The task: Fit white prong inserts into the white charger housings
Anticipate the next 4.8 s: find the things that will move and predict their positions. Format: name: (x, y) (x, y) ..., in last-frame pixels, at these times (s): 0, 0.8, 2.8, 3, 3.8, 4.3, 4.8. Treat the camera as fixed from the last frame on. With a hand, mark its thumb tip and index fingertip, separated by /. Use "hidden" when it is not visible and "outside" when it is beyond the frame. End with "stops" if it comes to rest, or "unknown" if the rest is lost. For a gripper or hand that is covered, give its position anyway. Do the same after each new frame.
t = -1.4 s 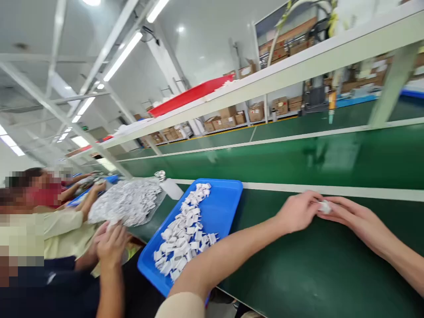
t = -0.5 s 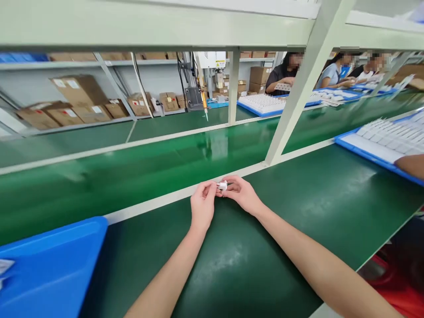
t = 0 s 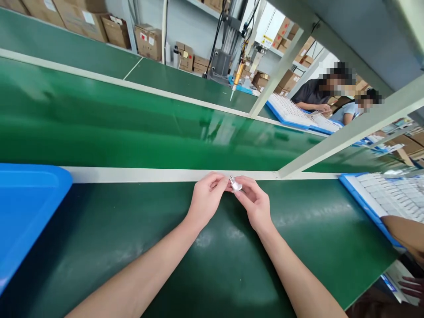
white prong insert: (236, 185) (247, 186) hidden (235, 187) stops
left hand: (230, 179)/(231, 184) (226, 183)/(240, 183) unknown

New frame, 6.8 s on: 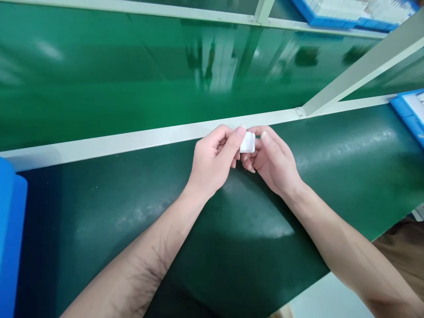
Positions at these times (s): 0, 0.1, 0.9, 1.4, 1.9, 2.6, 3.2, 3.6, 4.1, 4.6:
white prong insert: (247, 142) (247, 145) (242, 147) (249, 148) (357, 115) (285, 164) (286, 158) (273, 174) (265, 178) (264, 180)
white charger housing: hidden hidden outside (0, 118) (259, 191) (282, 179) (265, 186) (259, 185) (255, 184) (255, 185)
left hand: (249, 129)/(239, 152) (250, 130)/(239, 154) (228, 123)/(231, 150) (120, 119)/(81, 109) (255, 167)/(256, 158) (272, 159)/(264, 170) (271, 169)/(254, 165) (269, 203)/(258, 181) (268, 194)/(251, 178) (268, 188)/(252, 177)
right hand: (263, 134)/(249, 140) (255, 142)/(247, 137) (240, 159)/(239, 141) (242, 154)/(242, 146) (331, 115)/(338, 119) (285, 167)/(288, 166) (282, 159)/(291, 158) (269, 186)/(275, 172) (263, 183)/(265, 183) (261, 184)/(266, 182)

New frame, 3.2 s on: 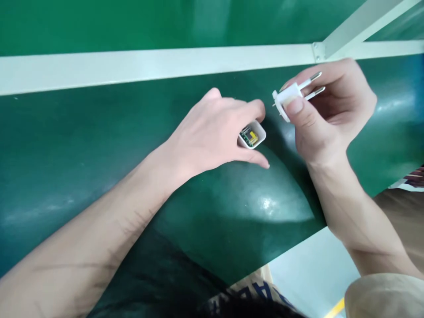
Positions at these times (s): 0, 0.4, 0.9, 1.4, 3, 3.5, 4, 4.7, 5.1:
white prong insert: (289, 98) (270, 126) (263, 135) (266, 138) hidden hidden hidden hidden hidden
white charger housing: hidden hidden hidden hidden hidden hidden hidden (176, 167) (199, 179)
left hand: (265, 122)/(244, 116) (256, 164)/(247, 139) (257, 154)/(240, 135) (258, 148)/(240, 134) (262, 163)/(251, 123) unknown
right hand: (284, 97)/(296, 99) (258, 142)/(269, 123) (251, 139)/(254, 138) (249, 140)/(256, 138) unknown

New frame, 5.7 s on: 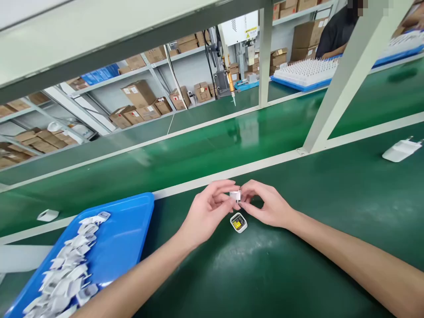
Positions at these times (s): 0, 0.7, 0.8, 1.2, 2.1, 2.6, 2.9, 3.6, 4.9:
white charger housing: (238, 223) (246, 230) (251, 227) (261, 198) (276, 200) (278, 201) (282, 198) (287, 201) (281, 192)
white prong insert: (235, 195) (228, 208) (233, 204) (264, 165) (295, 198) (294, 199) (303, 195) (303, 197) (289, 187)
left hand: (240, 202)/(240, 187) (253, 237)/(250, 225) (258, 232)/(252, 222) (272, 199)/(258, 194) (273, 198)/(263, 199) stops
right hand: (242, 206)/(241, 200) (242, 208)/(226, 207) (243, 207)/(229, 205) (261, 165)/(258, 159) (268, 192)/(267, 190) (271, 192)/(265, 191) (271, 189)/(271, 184) (268, 194)/(269, 191) (262, 193)/(267, 195)

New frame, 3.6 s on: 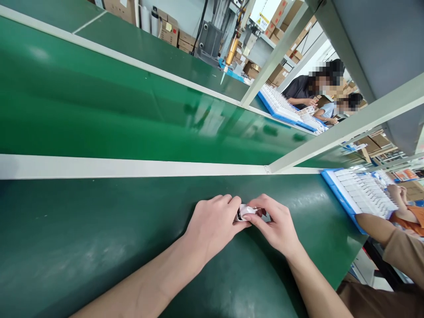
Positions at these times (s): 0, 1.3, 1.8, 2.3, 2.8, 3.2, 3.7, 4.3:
white charger housing: (242, 215) (235, 202) hidden hidden hidden hidden (315, 197) (315, 197)
white prong insert: (249, 210) (241, 198) hidden hidden hidden hidden (324, 195) (324, 195)
white charger housing: hidden hidden hidden hidden (209, 271) (216, 260) (209, 228) (240, 201)
white prong insert: hidden hidden hidden hidden hidden hidden (253, 215) (253, 193)
left hand: (246, 217)/(232, 214) (246, 221)/(230, 213) (131, 156)/(122, 142) (174, 214)/(154, 204) unknown

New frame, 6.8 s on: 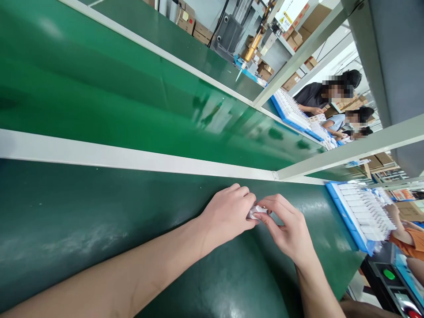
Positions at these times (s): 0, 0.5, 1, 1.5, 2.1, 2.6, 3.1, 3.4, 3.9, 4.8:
white charger housing: (252, 214) (250, 211) (249, 210) (267, 216) (379, 258) hidden hidden hidden hidden hidden
white prong insert: (259, 210) (256, 209) (257, 210) (277, 213) (393, 258) hidden hidden hidden hidden hidden
white charger housing: hidden hidden hidden hidden (165, 145) (187, 254) (195, 241) (195, 241) (195, 241) (239, 203)
white prong insert: hidden hidden hidden hidden hidden hidden hidden (11, 235) (240, 216) (254, 198)
left hand: (255, 217)/(249, 211) (252, 214)/(249, 209) (253, 223)/(254, 197) (260, 233)/(250, 192) (166, 166)/(161, 145) unknown
right hand: (260, 212)/(256, 210) (257, 210)/(255, 213) (256, 223)/(257, 204) (274, 215)/(270, 205) (271, 211)/(276, 193) (182, 286)/(172, 251) (213, 242)/(213, 207) (227, 253)/(238, 226) (250, 221)/(242, 215) (258, 199)/(256, 197)

